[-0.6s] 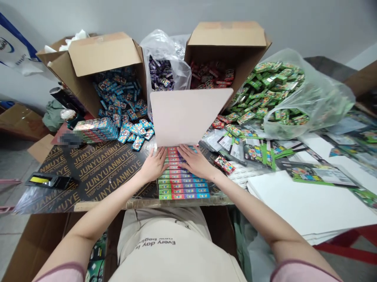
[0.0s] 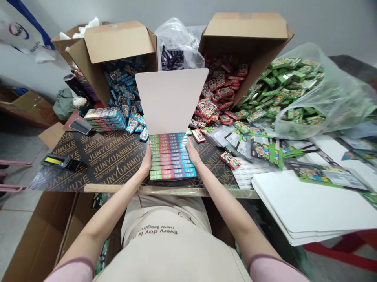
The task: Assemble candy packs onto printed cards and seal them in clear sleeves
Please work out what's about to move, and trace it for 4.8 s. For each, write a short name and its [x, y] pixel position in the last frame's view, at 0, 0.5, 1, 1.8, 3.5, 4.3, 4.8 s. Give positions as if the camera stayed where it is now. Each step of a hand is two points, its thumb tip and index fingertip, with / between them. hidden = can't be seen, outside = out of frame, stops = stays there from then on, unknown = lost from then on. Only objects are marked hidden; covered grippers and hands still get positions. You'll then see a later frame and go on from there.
green printed candy display box: [171, 155] [169, 159] [171, 165] [171, 159] [166, 155] [166, 155] [164, 178]
right hand: [189, 143]/[189, 135] [198, 153]/[188, 146] [190, 181]/[195, 183] [187, 175]/[183, 163] unknown

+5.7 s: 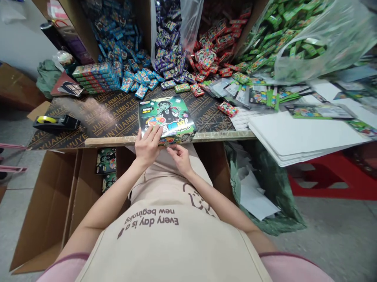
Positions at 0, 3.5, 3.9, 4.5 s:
right hand: [167, 149]/[167, 150] [275, 97]/[298, 92] [335, 130]/outside [290, 107]/[313, 102]

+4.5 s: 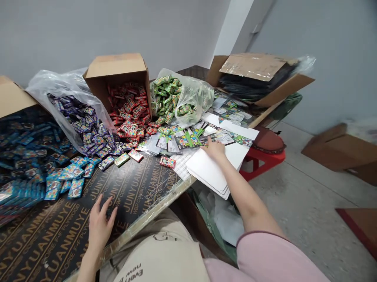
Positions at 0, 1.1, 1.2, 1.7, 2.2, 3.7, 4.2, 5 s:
clear sleeve with printed card: [218, 139] [223, 158] [223, 160] [116, 198] [103, 219] [110, 205] [113, 211] [115, 214]
left hand: [115, 206]/[112, 198] [104, 217]/[104, 206] [103, 216]/[103, 205] [94, 202]/[120, 189] [90, 227]/[101, 208] [81, 209]/[86, 201] [81, 210]/[84, 206] [84, 219]/[89, 216]

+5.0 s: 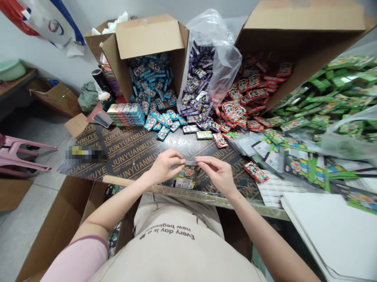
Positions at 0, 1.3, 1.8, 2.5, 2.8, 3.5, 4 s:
clear sleeve with printed card: [187, 175] [153, 167] [151, 168] [156, 164] [158, 165] [159, 166] [162, 159]
blue candy pack: [163, 133] [163, 133] [187, 155] [183, 163] [185, 163] [183, 165] [181, 158]
left hand: [184, 164]/[187, 165] [136, 158]/[134, 158] [164, 179]/[171, 161] [173, 173]/[177, 148] [173, 173]/[176, 149] [174, 174]/[180, 150] [175, 169]/[176, 144]
right hand: [197, 165]/[195, 161] [159, 138]/[160, 129] [186, 149]/[186, 143] [186, 173]/[181, 153] [187, 174]/[182, 153] [188, 174]/[179, 154] [182, 171]/[186, 147]

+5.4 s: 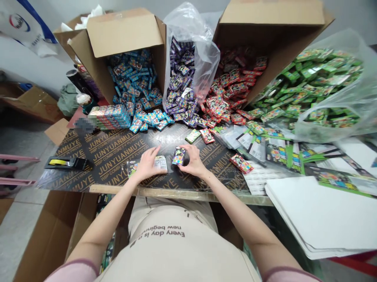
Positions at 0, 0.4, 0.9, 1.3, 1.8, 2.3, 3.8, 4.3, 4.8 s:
clear sleeve with printed card: [147, 166] [151, 167] [150, 163] [149, 164] [147, 165] [152, 166] [151, 165] [175, 162] [180, 171]
purple candy pack: [178, 156] [173, 165] hidden hidden hidden hidden hidden hidden hidden
red candy pack: [207, 136] [207, 136] [210, 135] [186, 157] [179, 158] [173, 165] hidden hidden hidden
green candy pack: [193, 136] [193, 136] [193, 136] [193, 136] [193, 136] [193, 136] [177, 164] hidden hidden
left hand: [167, 170]/[163, 149] [161, 175]/[159, 147] [161, 171]/[161, 147] [172, 158]/[171, 154] [173, 164]/[171, 157] [162, 176]/[163, 148] [161, 175]/[161, 150] [174, 152]/[171, 145] [174, 151]/[173, 148]
right hand: [178, 165]/[176, 148] [174, 173]/[172, 153] [196, 142]/[202, 134] [193, 160]/[191, 145] [180, 169]/[182, 150] [173, 175]/[173, 153] [177, 171]/[178, 151] [188, 142]/[191, 134] [189, 150]/[191, 142]

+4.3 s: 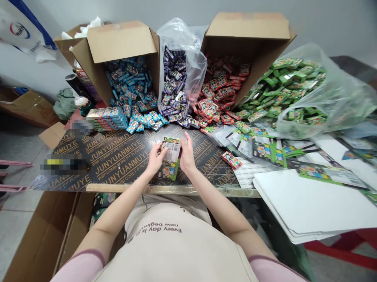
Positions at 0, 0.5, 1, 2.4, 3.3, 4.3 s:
clear sleeve with printed card: [170, 158] [175, 166] [175, 166] [180, 168] [166, 158] [166, 158]
white sticker sheet: [246, 175] [246, 175] [246, 175] [240, 168] [223, 160] [235, 159]
left hand: [168, 149]/[166, 143] [169, 147]/[168, 145] [175, 148]/[173, 147] [176, 150]/[178, 153] [196, 166]/[196, 167] [221, 174]/[216, 165]
right hand: [181, 139]/[184, 133] [183, 146]/[185, 140] [181, 147]/[182, 145] [225, 167]/[237, 163] [205, 171]/[207, 164] [237, 182]/[235, 173]

